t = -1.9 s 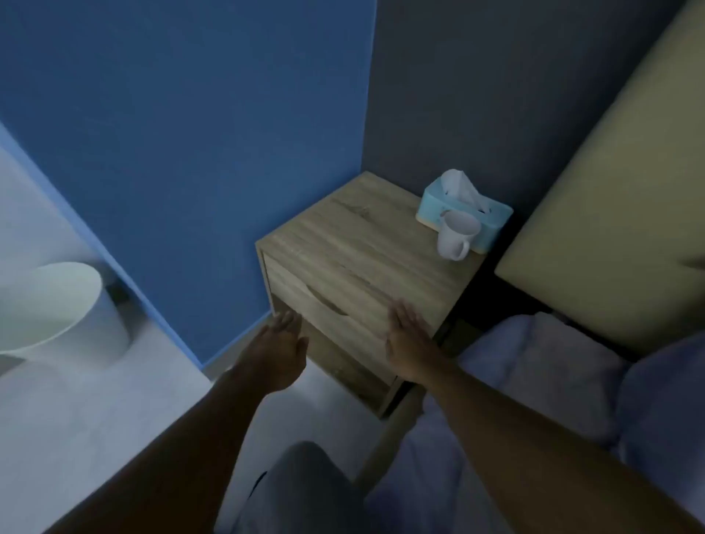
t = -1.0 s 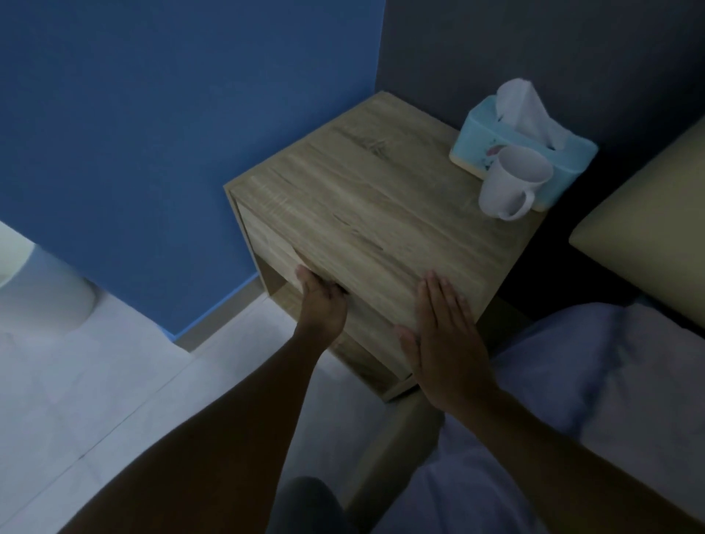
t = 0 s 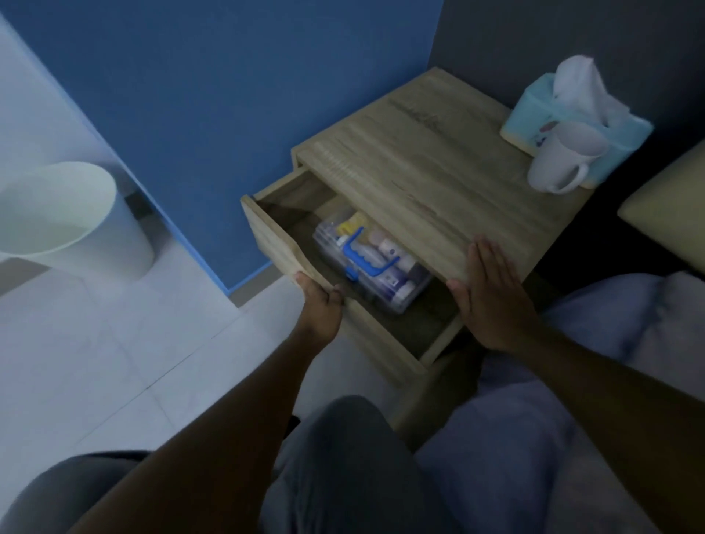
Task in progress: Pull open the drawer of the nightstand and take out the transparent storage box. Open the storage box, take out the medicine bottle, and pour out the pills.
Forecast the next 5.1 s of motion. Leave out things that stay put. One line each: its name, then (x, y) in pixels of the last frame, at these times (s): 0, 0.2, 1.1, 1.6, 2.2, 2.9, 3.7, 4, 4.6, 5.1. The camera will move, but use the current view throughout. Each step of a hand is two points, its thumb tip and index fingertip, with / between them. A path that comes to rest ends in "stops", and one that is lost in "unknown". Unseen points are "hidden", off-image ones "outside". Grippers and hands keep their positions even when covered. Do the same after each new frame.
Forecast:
transparent storage box with blue handle: (372, 260) (372, 260) (372, 260) (338, 270) (309, 196) (355, 104) (358, 91) (361, 89) (362, 101) (361, 95)
left hand: (342, 285)/(301, 263) (324, 302)/(287, 276) (309, 274)/(294, 221) (318, 244)/(309, 235) (268, 131)/(254, 133) (320, 83)/(324, 83) (332, 132)/(344, 149) (349, 133)/(345, 150) (340, 164)/(337, 163) (335, 163)/(325, 147)
right hand: (453, 281)/(477, 250) (453, 283)/(476, 247) (367, 309)/(406, 275) (373, 298)/(420, 279) (370, 225)/(423, 201) (406, 142)/(435, 134) (398, 149)/(422, 111) (399, 152)/(420, 113) (387, 179)/(418, 117) (386, 164)/(414, 107)

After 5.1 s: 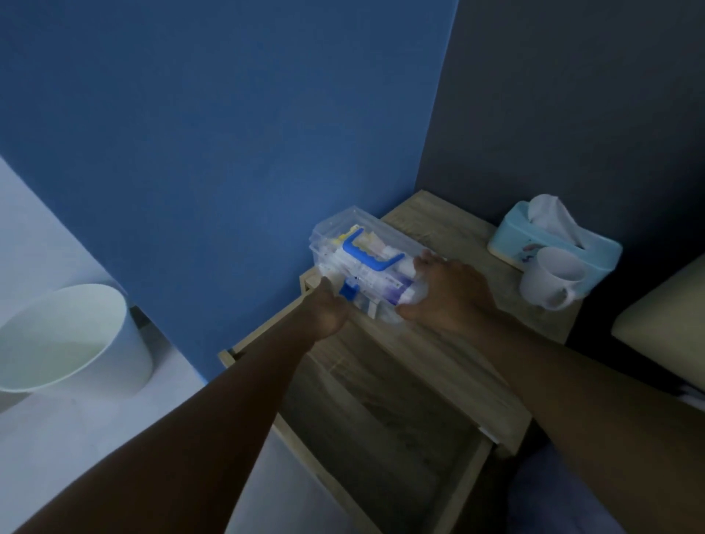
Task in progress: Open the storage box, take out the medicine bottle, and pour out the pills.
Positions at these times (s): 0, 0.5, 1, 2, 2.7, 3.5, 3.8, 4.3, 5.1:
small clear pill container: hidden hidden hidden (376, 246) (382, 273) (422, 309) (438, 319) (435, 318) (457, 349)
round pink cap: hidden (376, 247) (376, 247) (373, 243) (387, 269) (439, 305) (454, 318) (469, 293) (500, 373)
left hand: (344, 299)/(333, 279) (342, 309)/(338, 254) (335, 311)/(339, 256) (337, 308)/(338, 257) (368, 274)/(382, 271) (415, 309)/(436, 305) (429, 316)/(448, 309) (423, 321)/(428, 303) (472, 354)/(462, 343)
right hand: (394, 306)/(414, 252) (464, 212)/(452, 211) (459, 231)/(464, 197) (373, 246)/(373, 242) (389, 275)/(385, 259) (425, 308)/(431, 284) (437, 336)/(427, 277) (477, 300)/(449, 264) (493, 377)/(498, 373)

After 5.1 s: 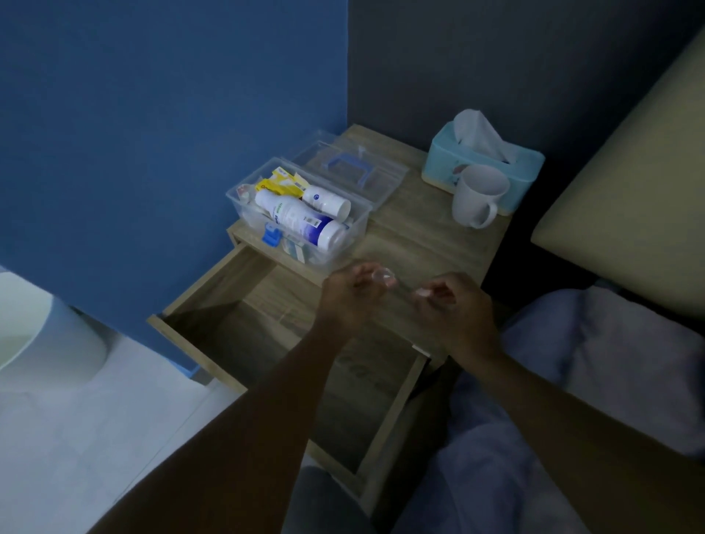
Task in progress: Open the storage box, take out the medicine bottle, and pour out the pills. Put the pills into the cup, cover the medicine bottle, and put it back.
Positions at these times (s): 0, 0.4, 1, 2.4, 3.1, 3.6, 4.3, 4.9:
small clear pill container: (383, 276) (392, 277) (405, 270) stops
round pink cap: (423, 292) (432, 300) (440, 287) stops
white mug: (479, 196) (479, 196) (479, 196) (475, 197) (445, 228) (443, 234) (449, 235) (449, 235)
left hand: (394, 277)/(387, 269) (399, 274)/(391, 266) (406, 276)/(393, 251) (386, 289)/(376, 260) (386, 289)/(377, 257) (385, 290)/(376, 257) (328, 250)/(335, 240) (279, 249)/(273, 207)
right hand: (418, 296)/(423, 292) (427, 311)/(433, 289) (432, 305)/(457, 263) (458, 196)/(498, 180) (429, 238)/(460, 204) (427, 244)/(459, 212) (392, 214)/(409, 164) (371, 181)/(383, 192)

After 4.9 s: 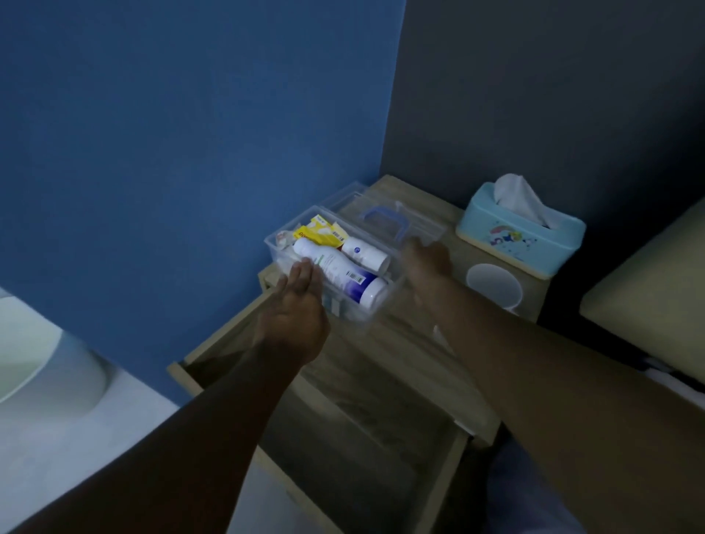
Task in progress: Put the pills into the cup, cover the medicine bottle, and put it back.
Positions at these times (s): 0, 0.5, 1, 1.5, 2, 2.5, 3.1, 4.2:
left hand: (319, 303)/(315, 258) (323, 303)/(317, 261) (313, 322)/(295, 278) (317, 302)/(302, 288) (310, 292)/(301, 281) (310, 284)/(294, 263) (320, 314)/(300, 267) (281, 235)/(275, 201)
right hand: (415, 239)/(423, 249) (412, 216)/(433, 197) (377, 302)/(375, 259) (362, 301)/(355, 267) (360, 302)/(360, 270) (363, 302)/(360, 271) (364, 304)/(359, 271) (375, 271)/(407, 245)

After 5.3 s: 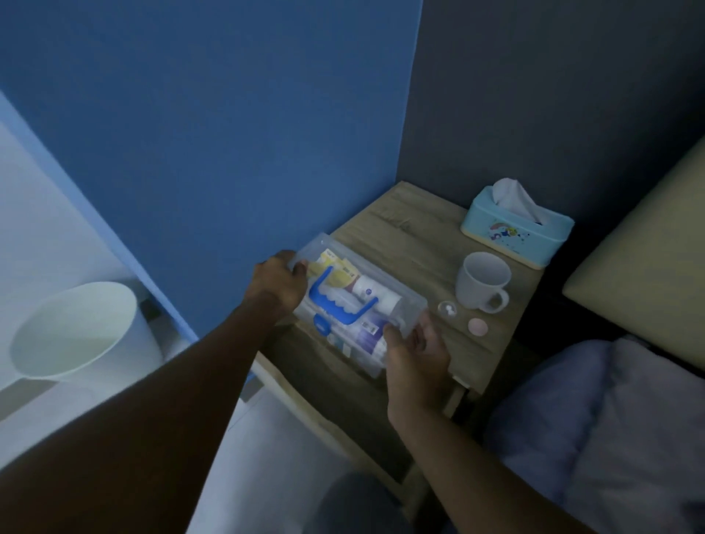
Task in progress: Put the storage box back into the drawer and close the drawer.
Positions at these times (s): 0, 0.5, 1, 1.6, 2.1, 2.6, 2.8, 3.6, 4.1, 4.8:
wooden nightstand drawer: (342, 402) (342, 402) (342, 402) (342, 402) (342, 402) (335, 385) (333, 385) (353, 366) (366, 344) (371, 341)
transparent storage box with blue handle: (355, 304) (352, 362) (355, 359) (353, 357) (350, 364) (350, 364) (350, 364) (350, 364) hidden hidden
left hand: (302, 259)/(291, 255) (308, 332)/(308, 341) (322, 338)/(315, 325) (331, 370)/(321, 328) (325, 365)/(322, 331) (304, 399)/(275, 376) (309, 397)/(281, 376) (355, 358)/(323, 339) (373, 331)/(342, 318) (372, 337)/(354, 318)
right hand: (386, 325)/(414, 303) (381, 379)/(397, 356) (388, 374)/(399, 358) (369, 385)/(398, 360) (384, 390)/(390, 363) (444, 374)/(444, 344) (449, 381)/(443, 344) stops

